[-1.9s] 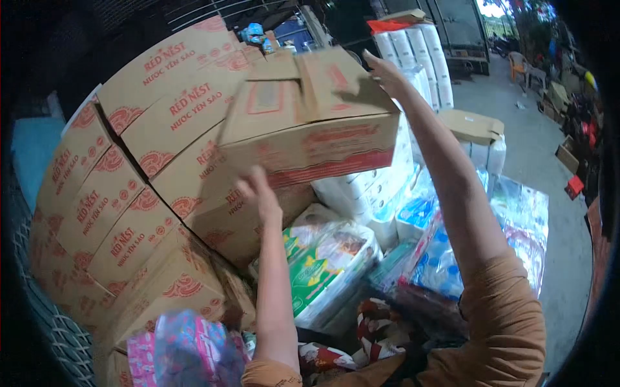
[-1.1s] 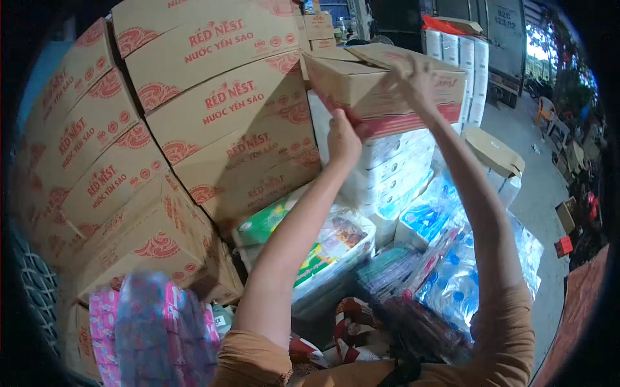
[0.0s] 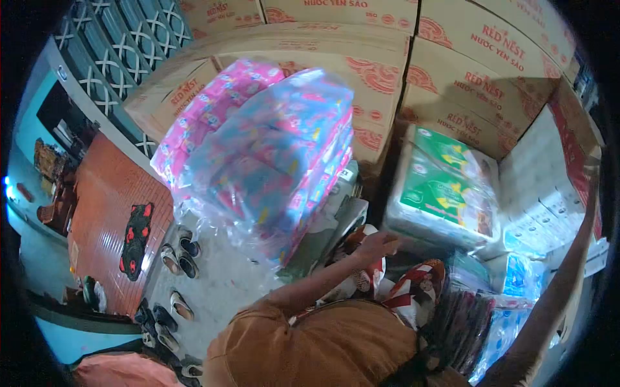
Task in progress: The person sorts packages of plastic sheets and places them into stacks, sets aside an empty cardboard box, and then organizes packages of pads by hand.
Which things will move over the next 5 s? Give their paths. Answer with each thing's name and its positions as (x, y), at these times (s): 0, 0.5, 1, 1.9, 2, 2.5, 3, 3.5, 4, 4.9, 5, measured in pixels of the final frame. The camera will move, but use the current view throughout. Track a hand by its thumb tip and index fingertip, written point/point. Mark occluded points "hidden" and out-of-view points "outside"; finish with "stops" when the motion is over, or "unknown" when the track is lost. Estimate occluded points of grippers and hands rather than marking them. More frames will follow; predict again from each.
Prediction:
cardboard box with red stripe: (578, 135) (587, 161) stops
blue floral package of pads: (271, 155) (271, 155) (268, 144) (405, 210) (434, 224) (483, 215) (480, 188) (482, 187) stops
pink package of pads: (315, 192) (315, 192) (315, 192) (315, 192) (315, 192) (315, 192) (315, 192) (315, 192) (315, 192) (353, 170) (391, 181)
left hand: (399, 244)/(399, 239) (319, 222)/(329, 210) (301, 215)/(312, 203) (323, 189)/(361, 173) (378, 178)/(395, 173) (475, 178)/(477, 182) (474, 208)/(475, 193) (456, 200)/(454, 193) (330, 109)/(331, 99) (315, 123)/(324, 113) (349, 131)/(355, 114)
right hand: (591, 161)/(596, 157) (339, 157)/(332, 160) (297, 144)/(302, 141) (472, 171)/(457, 163) (492, 187)/(482, 180) (513, 219)/(514, 211) (477, 212)/(484, 200) (460, 212)/(465, 207) (342, 171)/(345, 182) (351, 194)/(345, 192) (386, 201)/(377, 200)

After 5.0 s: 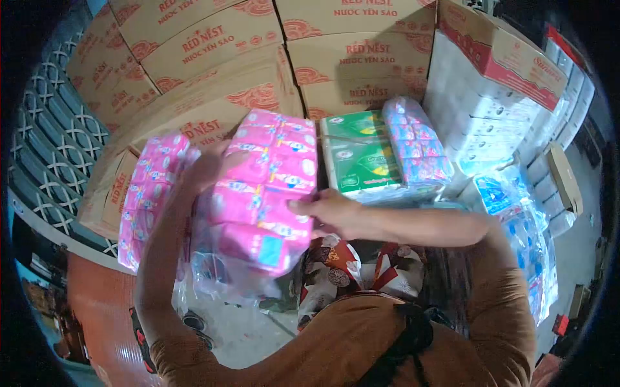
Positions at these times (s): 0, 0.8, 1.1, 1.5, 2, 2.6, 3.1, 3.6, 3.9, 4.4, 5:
pink package of pads: (265, 189) (364, 140) (365, 147) (363, 144) stops
pink package of pads: (151, 193) (151, 193) (151, 193) (151, 193) (151, 193) (151, 198) (162, 218) (159, 201) (199, 150) (390, 123) (422, 133)
left hand: (242, 162)/(243, 145) (352, 137)/(343, 121) (352, 172)/(357, 148) (357, 171)/(357, 147) (346, 173)/(344, 164) (132, 190)/(136, 189) (144, 213)/(139, 211) (134, 207)/(140, 203) (152, 164)/(156, 155) (360, 114)/(359, 116) (410, 137)/(398, 129)
right hand: (290, 203)/(289, 206) (389, 143)/(389, 136) (361, 178)/(357, 167) (370, 171)/(367, 159) (364, 188)/(359, 181) (211, 221)/(216, 216) (175, 219)/(184, 222) (183, 220)/(191, 199) (245, 161)/(245, 132) (426, 131)/(417, 120) (449, 141)/(454, 133)

